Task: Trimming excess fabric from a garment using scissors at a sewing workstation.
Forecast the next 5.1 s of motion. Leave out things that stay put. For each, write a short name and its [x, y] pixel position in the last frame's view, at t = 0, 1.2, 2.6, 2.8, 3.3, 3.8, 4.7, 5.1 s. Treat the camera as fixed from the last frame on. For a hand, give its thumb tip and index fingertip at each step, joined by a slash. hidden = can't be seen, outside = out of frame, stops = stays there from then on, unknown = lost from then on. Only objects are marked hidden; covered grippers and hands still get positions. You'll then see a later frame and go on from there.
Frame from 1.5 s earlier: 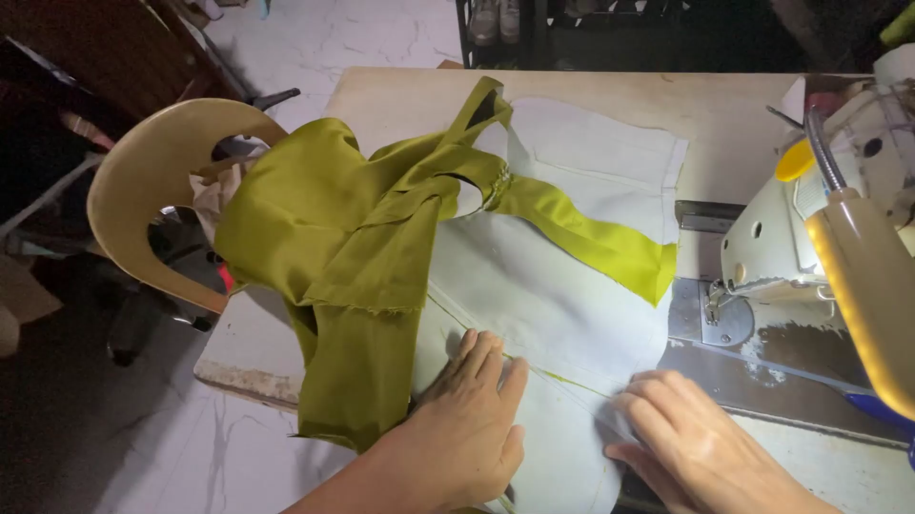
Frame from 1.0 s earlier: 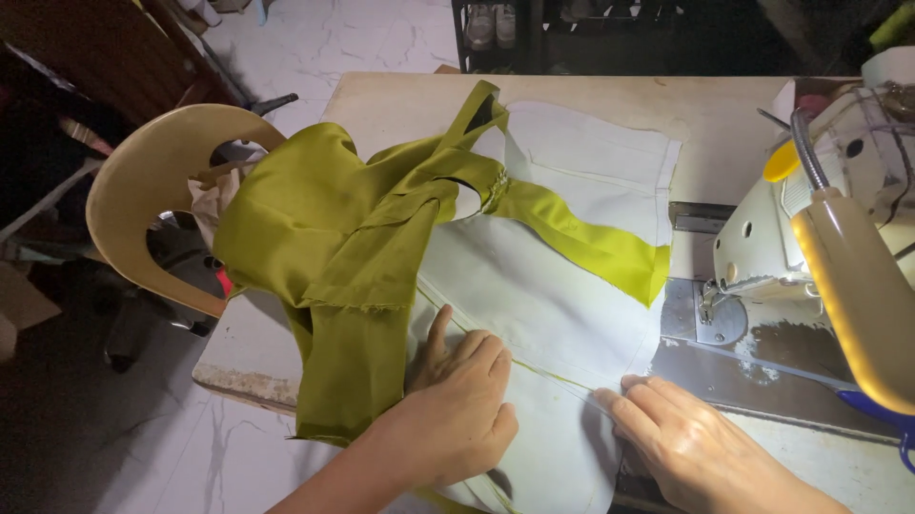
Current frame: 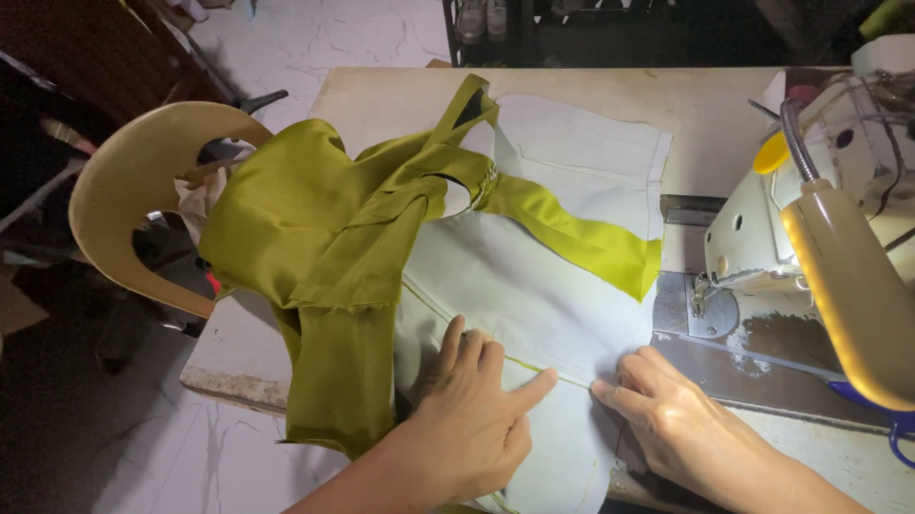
large silver scissors: hidden hidden hidden hidden [877, 503] [711, 485] [712, 486] [737, 493]
translucent plastic boning strip: [579, 383] [614, 389] [698, 375] [698, 365] [762, 370] [745, 409] [736, 406] hidden
left hand: [520, 420]/[556, 375] [590, 380]/[565, 375] [625, 355]/[618, 356] [626, 346]/[621, 351] [685, 351]/[676, 354] [721, 400]/[705, 404] [716, 398]/[695, 406] [718, 394]/[692, 406]
right hand: [616, 401]/[594, 391] [649, 410]/[613, 387] [868, 245]/[876, 213] [863, 244]/[886, 206] outside outside [675, 510]/outside outside

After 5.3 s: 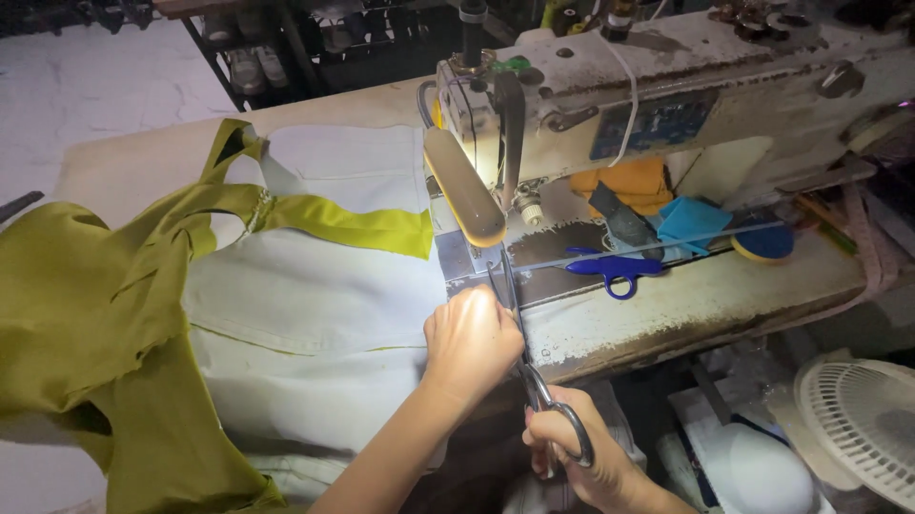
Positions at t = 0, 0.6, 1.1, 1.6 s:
large silver scissors: [530, 374] [525, 371] [592, 314] [576, 238]
left hand: [496, 311]/[488, 326] [487, 317]/[482, 328] [477, 302]/[491, 292] [448, 360]/[453, 364]
right hand: [526, 425]/[536, 432] [524, 426]/[535, 432] [600, 373]/[622, 371] [602, 289]/[623, 248]

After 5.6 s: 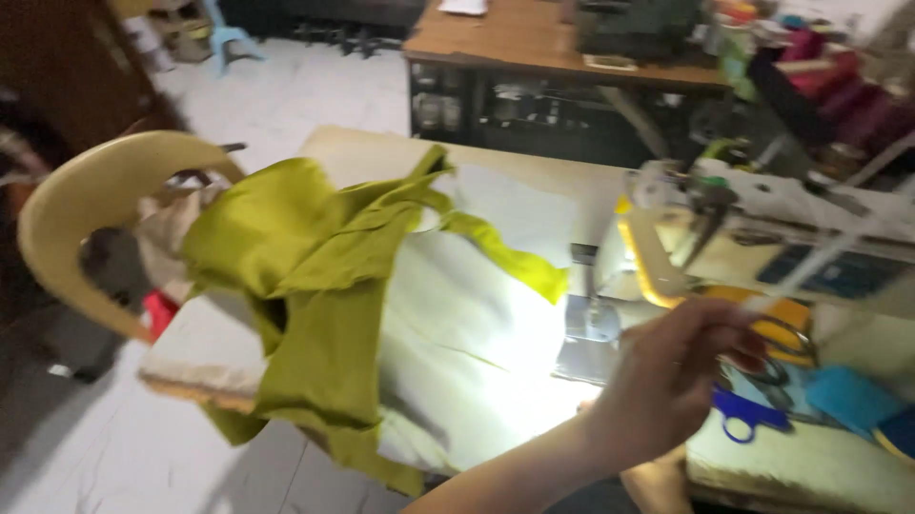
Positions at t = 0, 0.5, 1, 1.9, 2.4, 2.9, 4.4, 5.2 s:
large silver scissors: [751, 343] [751, 343] [751, 343] [737, 322] [706, 403] [668, 502] stops
long translucent plastic boning strip: [801, 274] [861, 234] [865, 238] [686, 373] [666, 394] [658, 436] [652, 440] [651, 442]
left hand: [705, 362]/[753, 321] [733, 336]/[761, 322] [733, 329]/[771, 320] [612, 426]/[621, 437] [595, 438]/[601, 450] [619, 462]/[611, 477] stops

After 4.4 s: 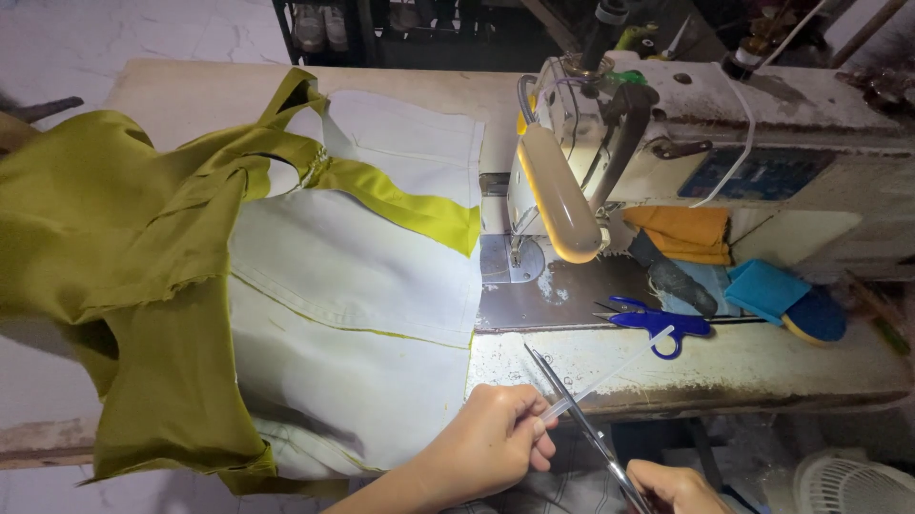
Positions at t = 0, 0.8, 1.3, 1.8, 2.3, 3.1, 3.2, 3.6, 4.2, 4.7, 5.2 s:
large silver scissors: [600, 444] [600, 442] [599, 441] [597, 440] [597, 436] [599, 436] [603, 435] [683, 354] [682, 271] stops
long translucent plastic boning strip: [579, 395] [578, 397] [578, 397] [576, 397] [579, 405] [563, 409] [562, 405] [521, 383] [499, 383] [491, 390] [481, 366]
left hand: [549, 420]/[538, 441] [551, 421]/[541, 443] [551, 419]/[541, 441] [550, 420]/[541, 441] [550, 427]/[552, 445] [557, 418]/[554, 441] [549, 412]/[556, 433] [523, 380]/[534, 384] [512, 374]/[531, 345] [499, 379]/[503, 345] [483, 370]/[484, 372]
right hand: outside/[646, 506] [607, 513]/[649, 504] [609, 513]/[645, 506] outside/[642, 507] [600, 510]/[615, 496] [609, 510]/[606, 489] [620, 506]/[625, 490] [669, 403]/[697, 411] [676, 320]/[668, 321] [631, 399]/[623, 397] outside

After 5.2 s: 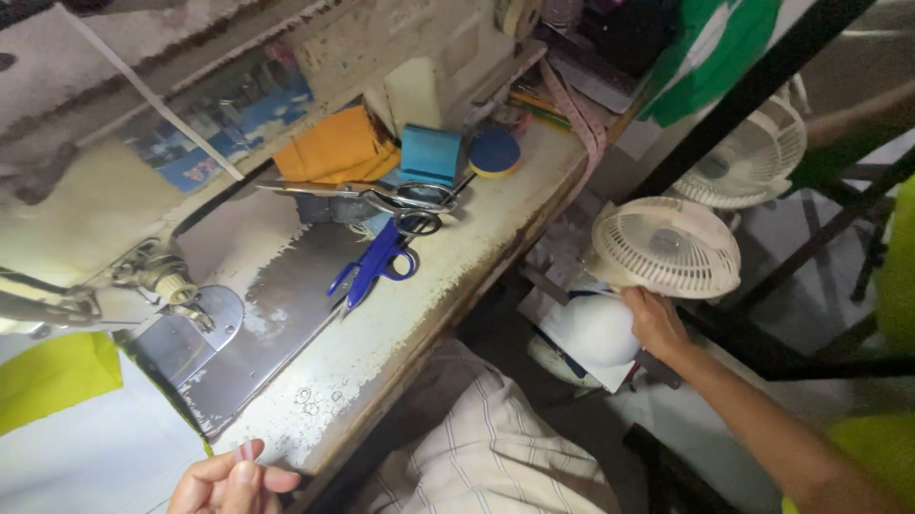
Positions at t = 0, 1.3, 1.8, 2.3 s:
large silver scissors: [375, 197] [382, 203] [371, 336] [357, 497]
long translucent plastic boning strip: [249, 457] outside outside outside
left hand: [251, 461]/[261, 455] outside outside outside
right hand: [638, 305]/[625, 295] [424, 216]/[423, 201] unknown

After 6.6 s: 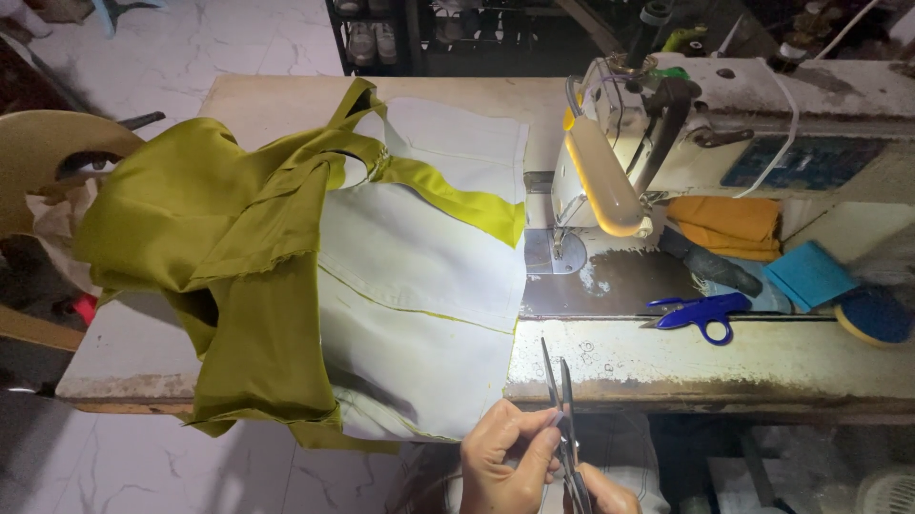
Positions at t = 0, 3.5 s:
large silver scissors: [566, 440] [559, 470]
long translucent plastic boning strip: [552, 420] [525, 482]
left hand: [554, 428]/[561, 414] [520, 494]/[538, 467]
right hand: [560, 466]/[548, 497] outside/[527, 505]

